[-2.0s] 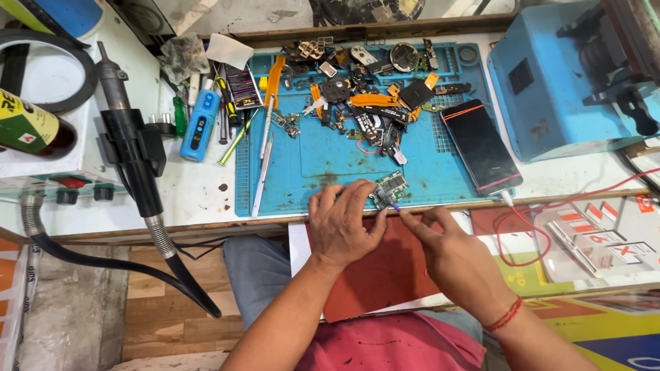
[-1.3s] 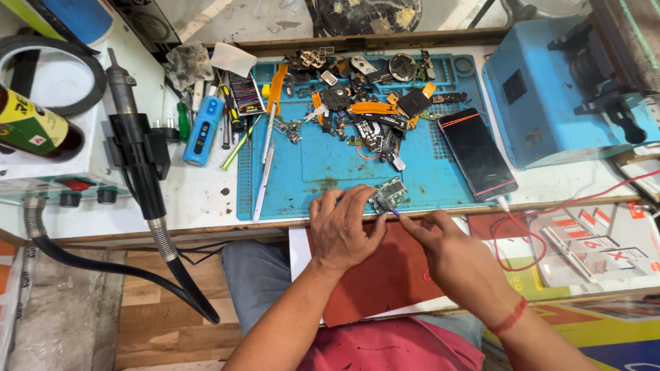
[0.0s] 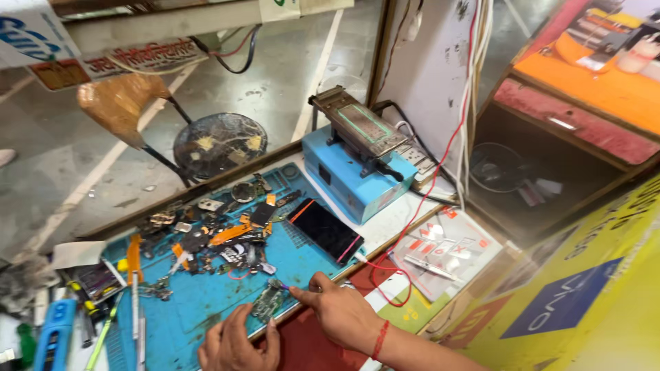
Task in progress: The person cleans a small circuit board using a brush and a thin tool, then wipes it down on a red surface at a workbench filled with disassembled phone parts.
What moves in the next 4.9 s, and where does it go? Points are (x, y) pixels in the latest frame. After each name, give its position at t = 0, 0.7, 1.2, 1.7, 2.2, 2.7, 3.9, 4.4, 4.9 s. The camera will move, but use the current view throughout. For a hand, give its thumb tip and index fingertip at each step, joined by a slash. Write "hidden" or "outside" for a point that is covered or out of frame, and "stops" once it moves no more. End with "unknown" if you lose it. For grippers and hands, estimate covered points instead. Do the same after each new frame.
small green circuit board: (268, 303) (244, 303) (223, 306) (219, 311) (218, 318) (215, 314) (231, 307) stops
purple toothbrush: (297, 294) (289, 298) (283, 302) (293, 293) (292, 292) (281, 308) (255, 355) outside (219, 360)
left hand: (269, 318)/(246, 302) (267, 318)/(242, 302) (258, 312)/(232, 296) (259, 313)/(234, 298) (259, 315)/(235, 299) (256, 316)/(231, 299) (255, 359)/(262, 342) outside outside/(212, 368)
right hand: (315, 306)/(291, 290) (310, 334)/(283, 313) (306, 309)/(280, 301) (307, 302)/(286, 294) (307, 301)/(287, 290) (300, 321)/(276, 308) (280, 351)/(266, 316) (283, 333)/(272, 332) (260, 309)/(257, 277)

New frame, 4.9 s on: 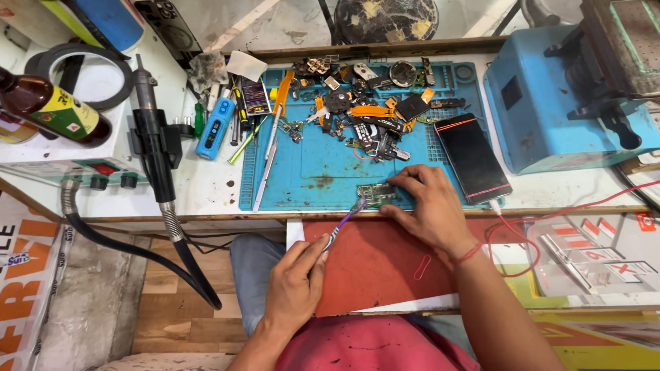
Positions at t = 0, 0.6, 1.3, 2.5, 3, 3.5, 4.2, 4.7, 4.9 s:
small green circuit board: (376, 196) (387, 183) (405, 178) (405, 184) stops
purple toothbrush: (335, 231) (343, 208) (346, 200) (353, 220) (353, 227) (346, 223) (346, 206) (339, 203) (352, 217)
left hand: (325, 254)/(328, 234) (328, 238)/(338, 213) (329, 241)/(340, 213) (335, 243)/(348, 216) (331, 253)/(345, 225) (329, 251)/(342, 223) (333, 240)/(346, 215) (325, 243)/(340, 213) (333, 249)/(349, 220)
right hand: (382, 210)/(392, 180) (379, 210)/(396, 183) (384, 205)/(400, 183) (397, 206)/(395, 185) stops

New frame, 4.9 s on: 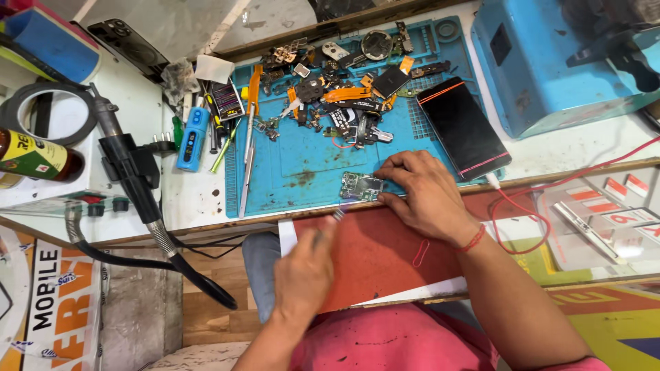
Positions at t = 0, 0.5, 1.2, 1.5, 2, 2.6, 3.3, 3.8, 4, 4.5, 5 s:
purple toothbrush: (337, 215) (327, 210) (341, 219) (338, 229) (341, 210) (330, 228) (332, 221) (338, 211) (344, 230) (329, 217) (336, 215)
left hand: (323, 251)/(333, 220) (320, 246)/(328, 218) (325, 253)/(335, 222) (325, 264)/(333, 230) (324, 253)/(330, 219) (313, 264)/(322, 224) (313, 258)/(322, 222) (320, 255)/(329, 219) (321, 268)/(330, 229) (311, 262)/(320, 224) (319, 253)/(325, 215)

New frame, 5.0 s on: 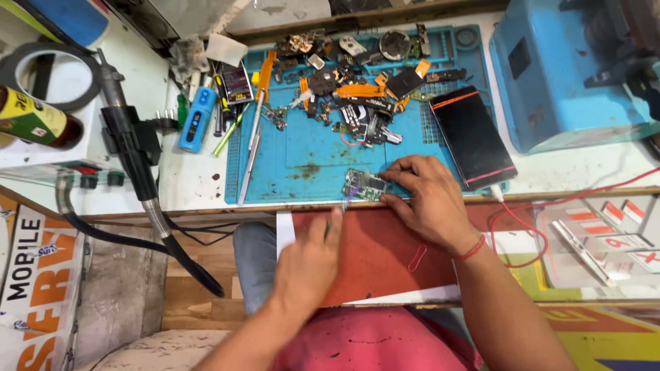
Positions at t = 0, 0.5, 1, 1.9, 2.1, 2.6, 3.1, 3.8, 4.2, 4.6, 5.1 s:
small green circuit board: (365, 185) (367, 185) (366, 185) (365, 183) (365, 189) (364, 192) (360, 186) (362, 197) (350, 242) stops
purple toothbrush: (342, 208) (341, 220) (344, 193) (342, 210) (336, 193) (344, 217) (377, 232) (418, 232) (391, 254) (385, 258) (388, 240)
left hand: (321, 245)/(332, 208) (318, 258)/(329, 218) (322, 237)/(331, 203) (322, 245)/(332, 209) (314, 238)/(325, 201) (324, 252)/(335, 217) (364, 260)/(369, 244) (361, 215)/(358, 181) (356, 264)/(337, 234) (352, 266)/(339, 239) (351, 266)/(337, 241)
right hand: (382, 200)/(382, 175) (385, 199)/(386, 174) (383, 199)/(384, 176) (384, 196)/(385, 174) (385, 202)/(385, 179) (384, 204)/(385, 180) (374, 249)/(367, 220) (418, 244)/(411, 231) (416, 276)/(389, 246) (405, 280)/(375, 249) (411, 262)/(385, 232)

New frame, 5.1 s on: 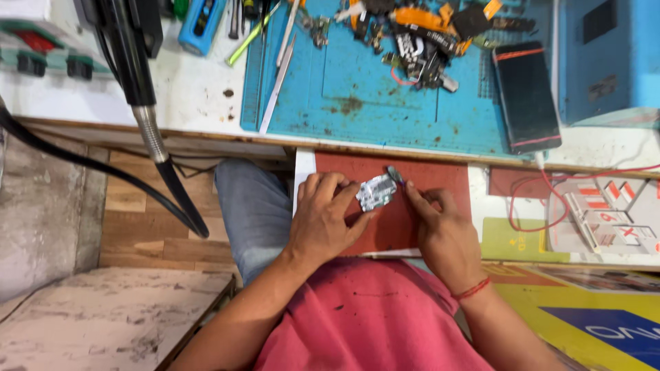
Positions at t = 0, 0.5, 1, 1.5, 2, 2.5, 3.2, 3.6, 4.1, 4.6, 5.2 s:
purple toothbrush: (410, 192) (399, 210) (385, 213) (388, 202) (393, 197) (398, 198) (409, 194) (410, 203) (408, 211) (401, 216) (413, 197)
right hand: (431, 217)/(409, 184) (416, 230)/(389, 201) (403, 233)/(379, 210) (411, 220)/(383, 197) (418, 209)/(383, 196) (411, 213)/(384, 199) (425, 208)/(394, 191) (438, 216)/(405, 196) (430, 232)/(396, 208) (416, 242)/(394, 206) (427, 223)/(411, 191)

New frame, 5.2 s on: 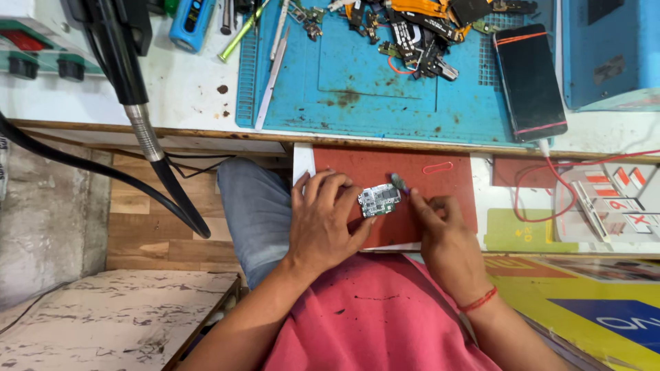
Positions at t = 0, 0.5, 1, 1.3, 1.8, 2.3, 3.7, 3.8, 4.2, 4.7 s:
purple toothbrush: (415, 198) (411, 196) (405, 219) (407, 218) (393, 221) (394, 210) (410, 220) (393, 225) (404, 219) (404, 221)
left hand: (370, 219)/(359, 189) (372, 216)/(351, 195) (371, 223)/(355, 196) (371, 221)/(355, 197) (369, 221)/(357, 192) (363, 215)/(347, 193) (365, 215)/(354, 193) (363, 213)/(353, 188) (357, 213)/(349, 190) (363, 218)/(351, 194)
right hand: (430, 225)/(413, 192) (425, 222)/(406, 189) (416, 242)/(399, 210) (422, 239)/(402, 206) (407, 240)/(383, 209) (410, 229)/(388, 204) (411, 245)/(396, 220) (415, 245)/(399, 221) (408, 249)/(393, 217) (407, 244)/(395, 217)

